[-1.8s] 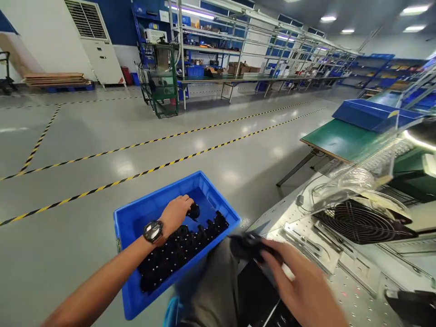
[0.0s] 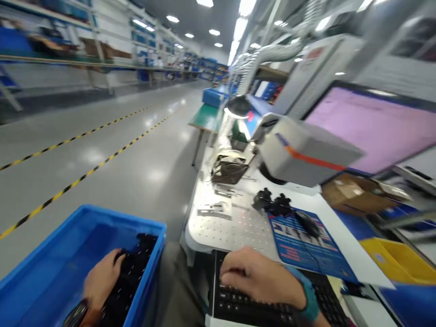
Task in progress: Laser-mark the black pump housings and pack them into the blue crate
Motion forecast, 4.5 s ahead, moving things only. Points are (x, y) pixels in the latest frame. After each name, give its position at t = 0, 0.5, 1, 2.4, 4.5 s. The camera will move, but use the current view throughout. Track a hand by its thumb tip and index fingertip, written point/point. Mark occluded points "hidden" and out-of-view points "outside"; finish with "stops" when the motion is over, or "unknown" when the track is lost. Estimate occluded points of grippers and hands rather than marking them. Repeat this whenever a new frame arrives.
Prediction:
black pump housing: (280, 205) (284, 206) hidden (120, 251) hidden
black pump housing: (262, 199) (262, 199) (262, 199) hidden (161, 277)
left hand: (123, 252)/(125, 252) (122, 247)/(124, 249) (126, 253)/(127, 248) (127, 253)/(128, 253) outside/(119, 302)
right hand: (223, 276)/(227, 287) (289, 199)/(292, 204) unknown

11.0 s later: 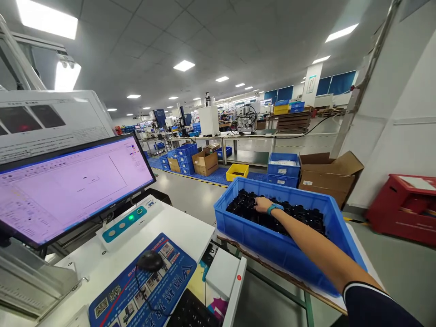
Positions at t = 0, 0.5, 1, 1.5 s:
black pump housing: hidden (177, 296) outside outside
right hand: (253, 207)/(255, 206) (180, 283)/(185, 283) outside outside

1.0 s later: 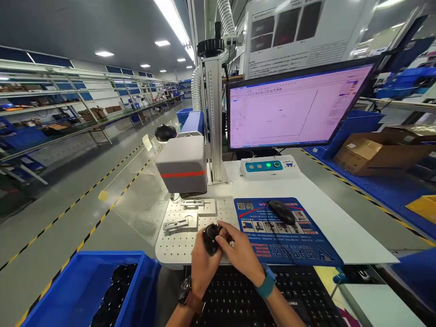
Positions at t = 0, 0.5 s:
black pump housing: (212, 238) (207, 225)
left hand: (218, 243)/(209, 228) (196, 236)/(201, 219)
right hand: (219, 235)/(215, 225) (208, 237)/(208, 219)

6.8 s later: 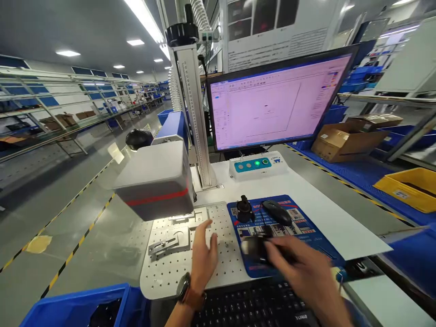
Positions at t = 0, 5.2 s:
black pump housing: (258, 249) (219, 208)
left hand: (213, 233)/(212, 220) (209, 218)/(201, 204)
right hand: (269, 246)/(270, 248) (289, 253)/(288, 255)

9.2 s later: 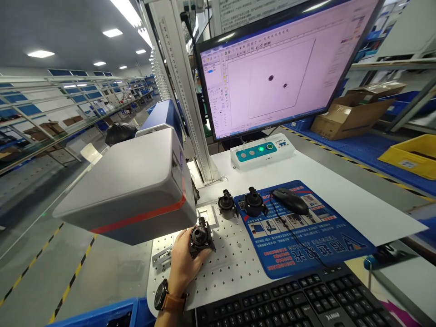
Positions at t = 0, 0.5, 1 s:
black pump housing: (200, 238) (214, 235) (280, 225)
left hand: (201, 246)/(197, 230) (220, 244)/(209, 225) (278, 243)/(263, 216)

